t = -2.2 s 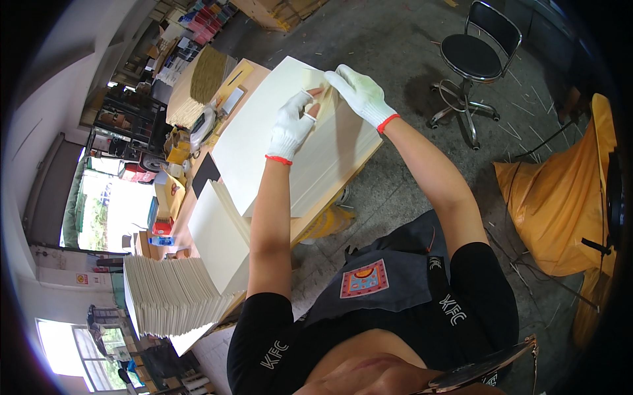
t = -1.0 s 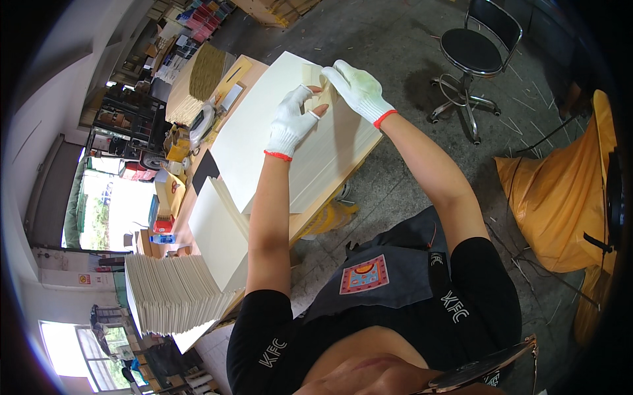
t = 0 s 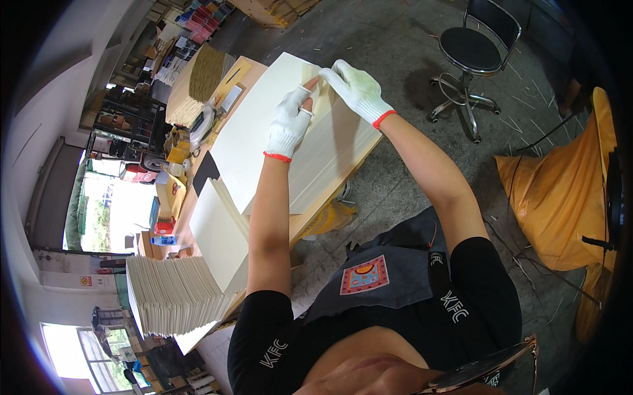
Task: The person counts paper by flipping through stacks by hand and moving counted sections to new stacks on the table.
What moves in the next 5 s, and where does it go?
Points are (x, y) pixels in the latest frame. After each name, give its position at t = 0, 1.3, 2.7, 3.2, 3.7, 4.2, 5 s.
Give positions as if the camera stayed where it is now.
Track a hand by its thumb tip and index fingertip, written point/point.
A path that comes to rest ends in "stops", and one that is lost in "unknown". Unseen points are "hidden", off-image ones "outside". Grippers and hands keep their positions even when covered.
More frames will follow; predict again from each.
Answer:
batch of cream paper sheets: (263, 129) (262, 129) (269, 126) (234, 101) (170, 194) (154, 225) (218, 231)
left hand: (318, 104)/(316, 88) (321, 109)/(316, 93) (312, 117)/(300, 85) (243, 102)/(235, 97) (154, 217)/(147, 213) (153, 237)/(149, 232) (229, 275)/(220, 269)
right hand: (324, 72)/(335, 77) (324, 73)/(336, 79) (331, 131)/(320, 103) (337, 125)/(317, 101) (259, 217)/(244, 180) (209, 230)/(184, 214) (235, 244)/(238, 213)

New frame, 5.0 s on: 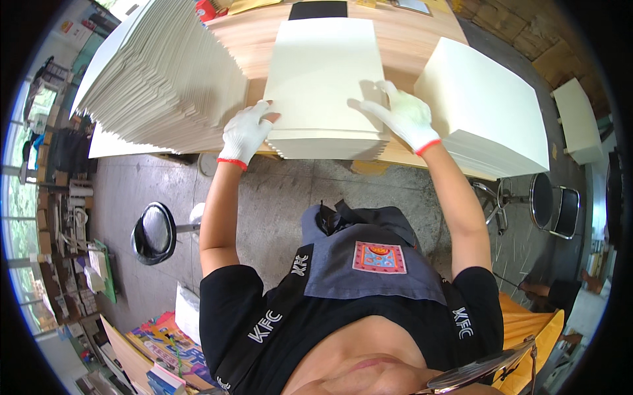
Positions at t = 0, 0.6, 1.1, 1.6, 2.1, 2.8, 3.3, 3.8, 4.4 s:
batch of cream paper sheets: (325, 71) (324, 77) (326, 77) (325, 78) (329, 76) (354, 76) stops
batch of cream paper sheets: (490, 99) (490, 99) (490, 99) (490, 99) (490, 99) (490, 99) (479, 88) stops
left hand: (277, 122)/(268, 104) (272, 140)/(269, 120) (271, 142)/(269, 120) (270, 143)/(270, 122) (270, 141)/(266, 121) (510, 137)/(517, 126) (524, 138)/(528, 133) stops
right hand: (359, 111)/(380, 87) (373, 145)/(366, 113) (376, 141)/(366, 115) (381, 143)/(366, 116) (372, 147)/(368, 119) (531, 146)/(541, 151) (539, 138)/(539, 141) (550, 142)/(536, 144) (548, 141)/(536, 143)

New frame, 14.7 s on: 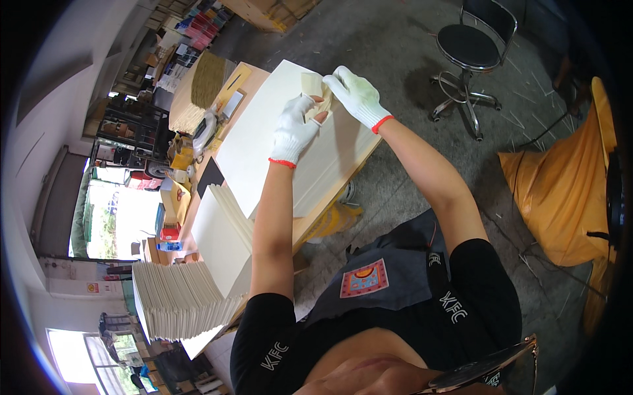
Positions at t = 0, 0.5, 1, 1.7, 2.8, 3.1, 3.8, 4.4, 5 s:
batch of cream paper sheets: (265, 136) (266, 135) (255, 129) (177, 211) (216, 243) (209, 254) (210, 255) (211, 255) (222, 246)
left hand: (323, 115)/(317, 101) (317, 112)/(313, 87) (278, 113)/(270, 100) (168, 228)/(162, 222) (221, 275)/(215, 270) (238, 288)/(226, 278) (234, 291)/(229, 286) (234, 292)/(230, 281) (238, 295)/(228, 285)
right hand: (326, 79)/(336, 83) (333, 134)/(327, 107) (340, 134)/(319, 107) (269, 219)/(248, 186) (233, 224)/(241, 197) (254, 252)/(242, 229) (267, 243)/(245, 239) (266, 246)/(245, 239) (277, 251)/(255, 243)

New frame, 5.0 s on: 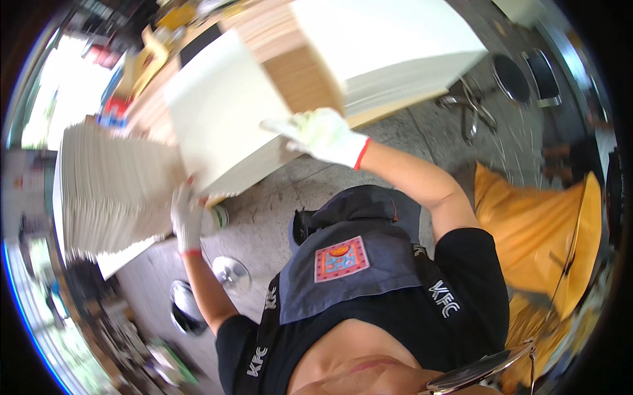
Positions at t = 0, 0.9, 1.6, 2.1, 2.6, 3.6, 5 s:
batch of cream paper sheets: (386, 30) (386, 30) (386, 30) (386, 30) (386, 30) outside (373, 1)
red-seated stool with chrome base: hidden (367, 315) (412, 274) hidden hidden hidden hidden
left hand: (200, 198)/(189, 180) (225, 240)/(224, 237) (281, 244)/(279, 241) (311, 261)/(310, 261) (309, 201)/(309, 197) (430, 15)/(430, 9) (447, 29)/(446, 12)
right hand: (297, 145)/(274, 122) (357, 274)/(359, 276) (394, 251)/(395, 252) (434, 232)/(434, 233) (451, 152)/(448, 152) (459, 12)/(469, 13) (475, 9)/(469, 21)

